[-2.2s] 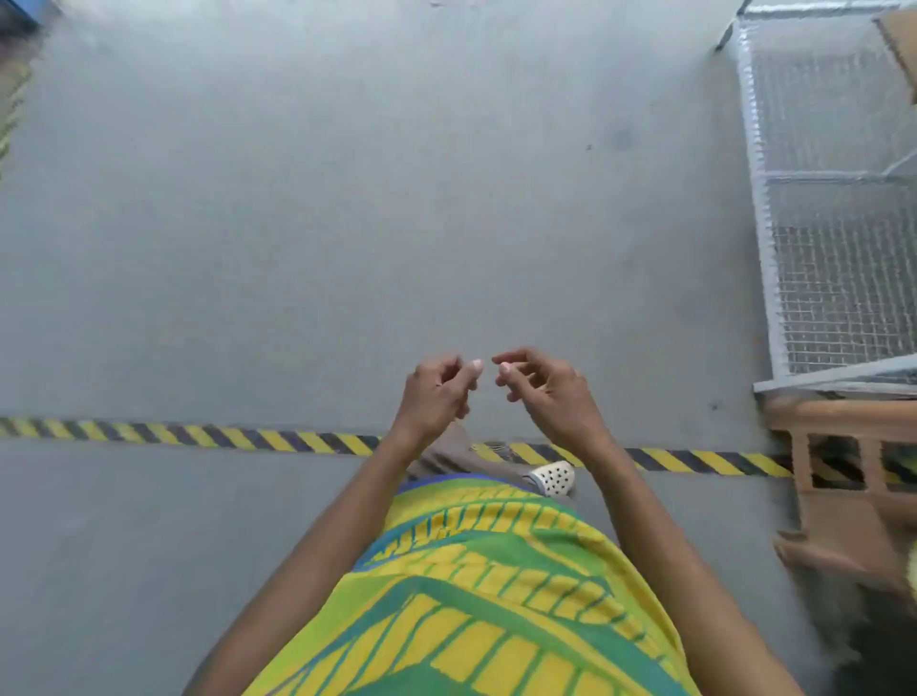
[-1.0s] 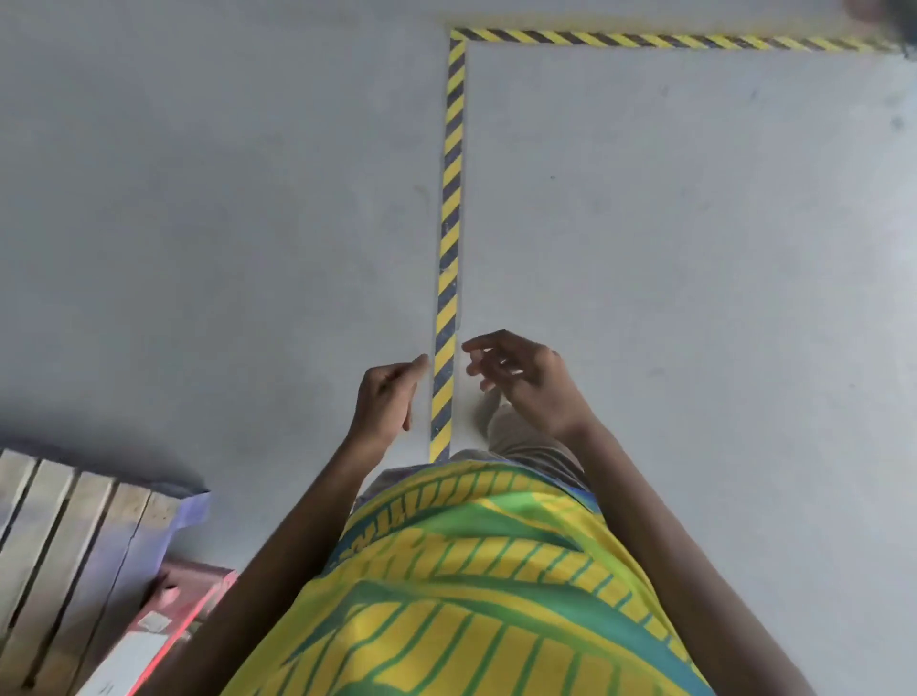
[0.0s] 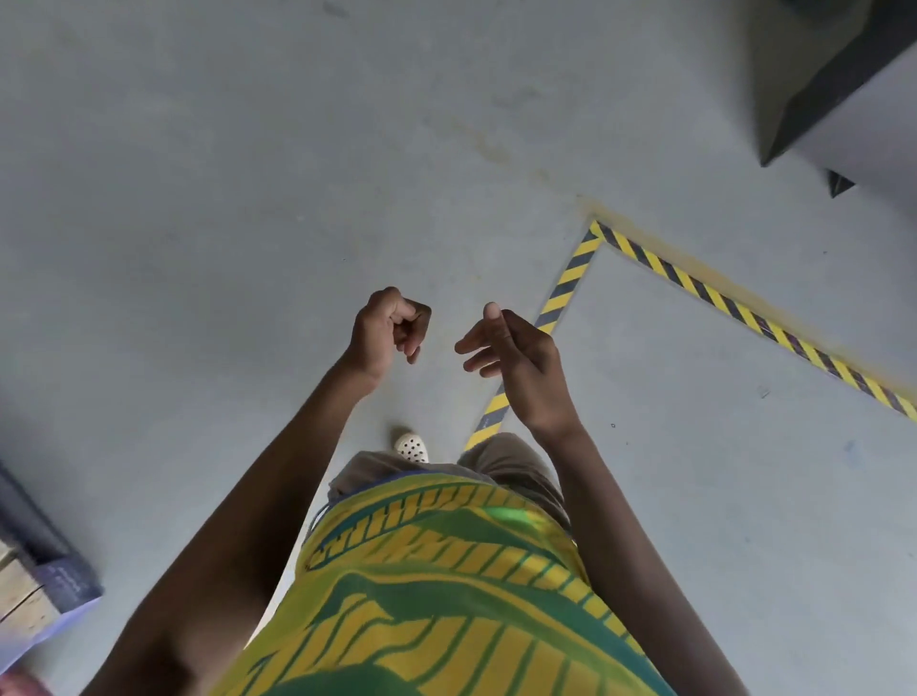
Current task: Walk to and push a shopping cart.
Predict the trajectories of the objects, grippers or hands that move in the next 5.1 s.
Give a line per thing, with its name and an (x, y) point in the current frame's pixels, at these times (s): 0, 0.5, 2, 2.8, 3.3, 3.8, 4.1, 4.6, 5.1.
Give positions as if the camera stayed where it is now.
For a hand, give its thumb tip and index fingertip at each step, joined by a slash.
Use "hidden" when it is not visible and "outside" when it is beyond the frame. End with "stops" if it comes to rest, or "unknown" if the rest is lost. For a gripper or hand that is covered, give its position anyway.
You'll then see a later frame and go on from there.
left hand: (410, 313)/(412, 347) (457, 55)/(462, 92) outside outside outside outside outside outside outside
right hand: (494, 311)/(470, 350) (513, 39)/(494, 76) outside outside outside outside outside outside outside

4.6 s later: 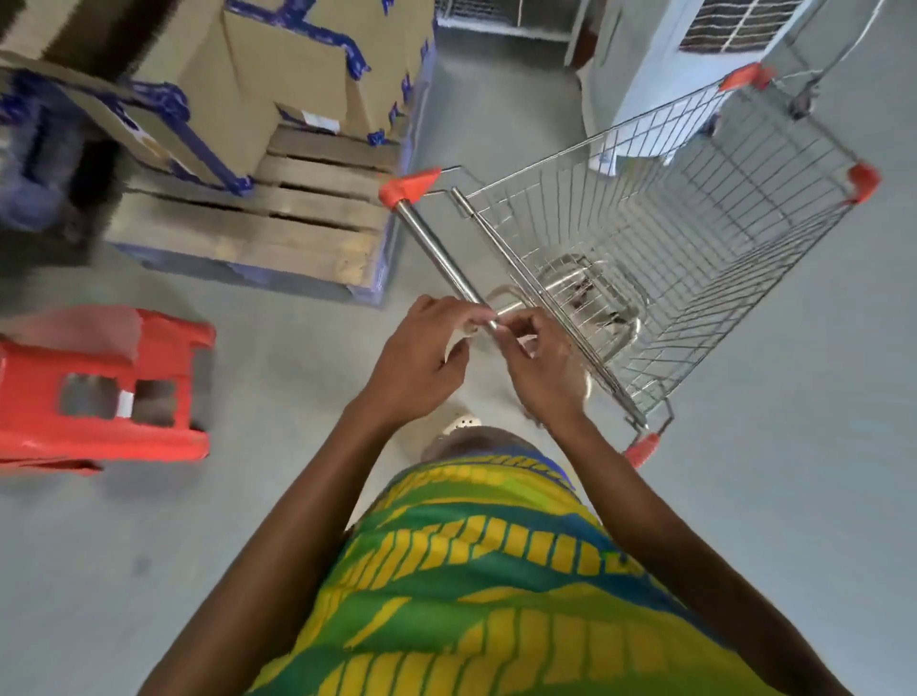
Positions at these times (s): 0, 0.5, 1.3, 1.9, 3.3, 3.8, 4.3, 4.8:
wire shopping cart with two red front corners: (645, 244) (629, 216) (690, 184) (895, 288) outside outside outside hidden
left hand: (456, 351)/(490, 319) (444, 286)/(436, 274) (515, 201)/(513, 183) (681, 218)/(677, 205) outside outside outside outside
right hand: (501, 327)/(506, 326) (484, 314)/(515, 335) (588, 290)/(558, 352) (749, 345)/(685, 388) outside outside outside outside

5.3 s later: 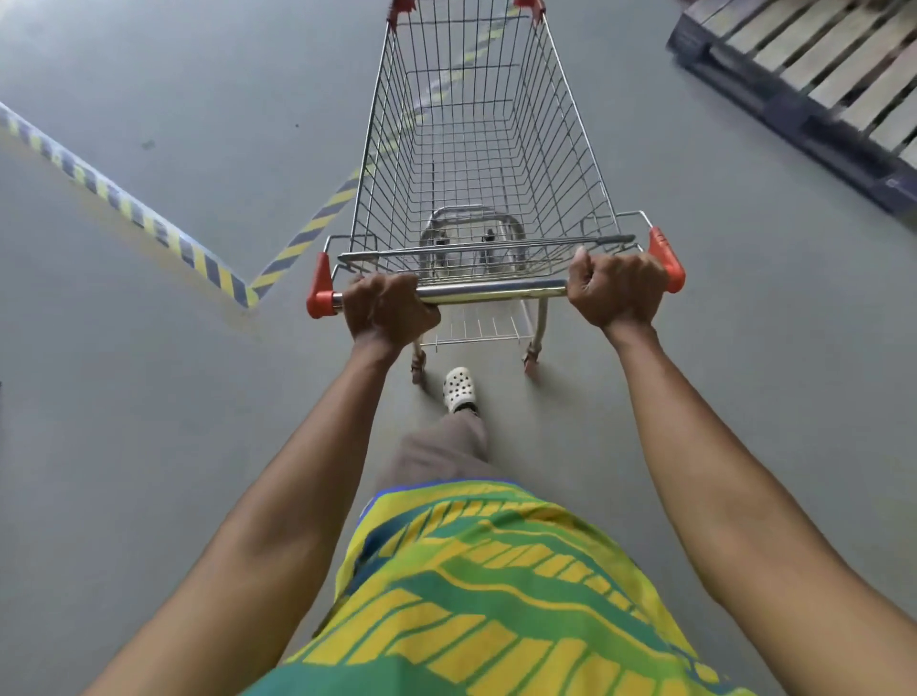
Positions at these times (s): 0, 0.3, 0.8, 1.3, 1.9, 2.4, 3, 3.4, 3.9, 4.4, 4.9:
wire shopping cart with two red front corners: (473, 165) outside outside outside outside outside outside outside outside outside outside
left hand: (422, 310)/(406, 313) (452, 167)/(441, 166) outside outside outside outside outside outside outside outside outside
right hand: (587, 248)/(597, 280) (607, 106)/(614, 140) outside outside outside outside outside outside outside outside outside

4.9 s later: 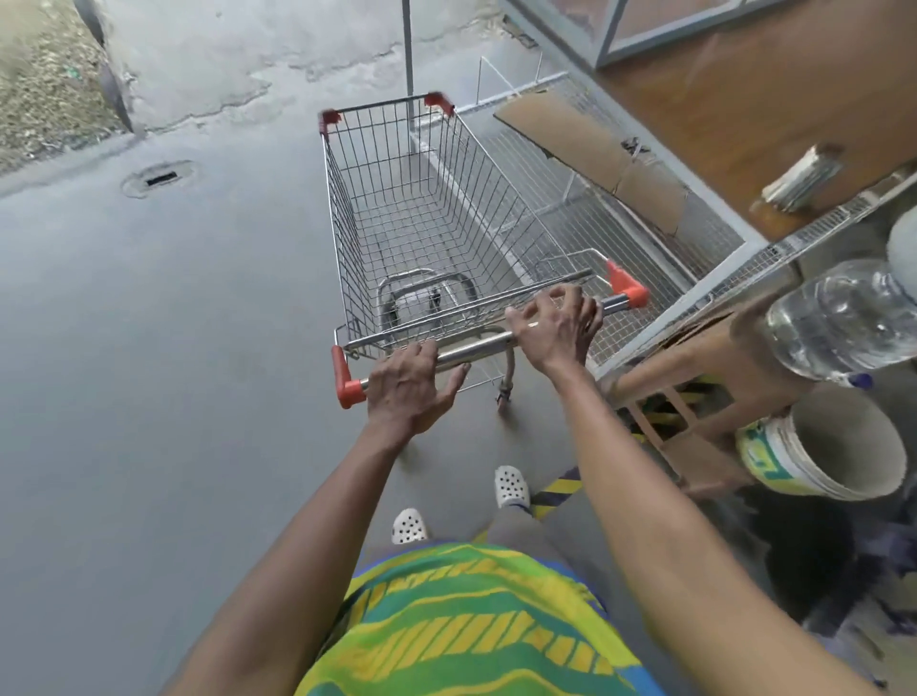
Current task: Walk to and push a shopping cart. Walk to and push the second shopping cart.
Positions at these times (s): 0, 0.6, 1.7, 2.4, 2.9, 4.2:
wire shopping cart with two red front corners: (423, 241) (471, 175) (438, 221) (438, 221) hidden hidden
left hand: (463, 365)/(428, 364) (512, 280)/(477, 288) (369, 540)/(299, 521) outside outside unknown
right hand: (510, 307)/(528, 319) (540, 230)/(552, 240) (353, 474)/(328, 429) outside outside unknown

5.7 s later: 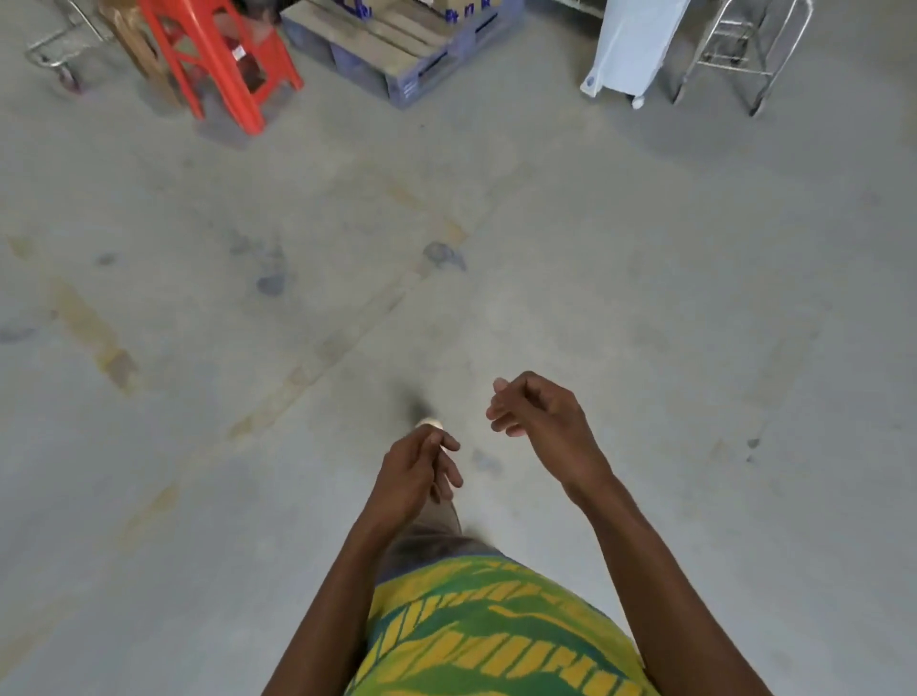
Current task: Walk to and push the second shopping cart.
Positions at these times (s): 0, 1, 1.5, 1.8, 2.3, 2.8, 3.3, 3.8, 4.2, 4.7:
wire shopping cart with one red front corner: (748, 36) (748, 36) (748, 36) (748, 36) (748, 36) (748, 36) outside outside outside outside
left hand: (433, 434)/(451, 453) outside outside outside outside outside outside outside outside outside
right hand: (499, 386)/(500, 412) (703, 42)/(697, 59) outside outside outside outside outside outside outside outside

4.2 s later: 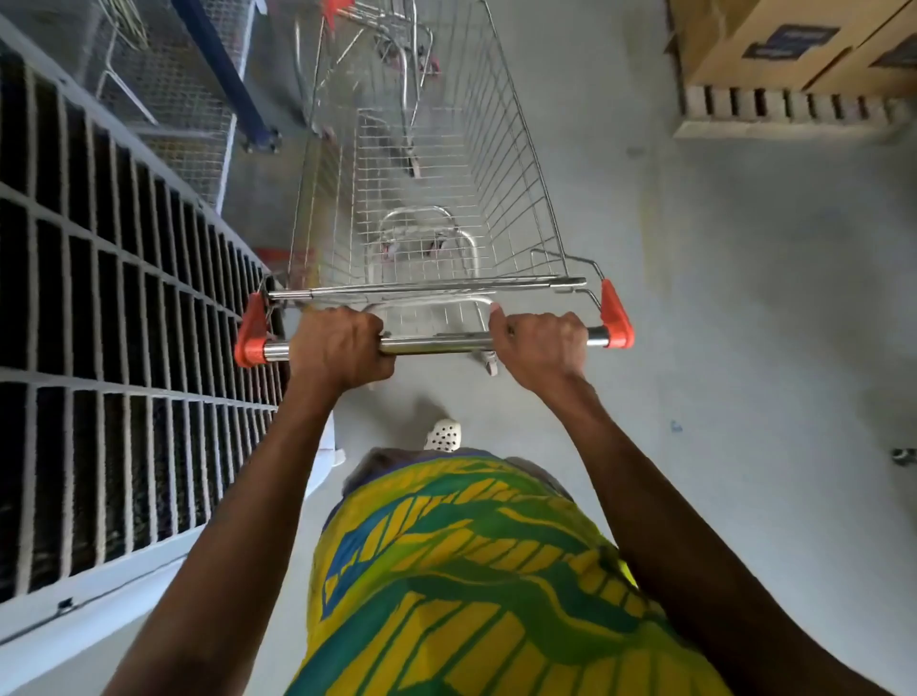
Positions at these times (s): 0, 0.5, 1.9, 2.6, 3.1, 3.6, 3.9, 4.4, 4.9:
wire shopping cart with one red front corner: (423, 187) (521, 183) outside outside outside outside outside outside outside
left hand: (386, 359)/(359, 349) (417, 314)/(402, 293) (814, 502)/(819, 492) outside outside outside outside outside outside
right hand: (500, 311)/(523, 347) (533, 311)/(548, 345) (881, 668)/(831, 683) outside outside outside outside outside outside

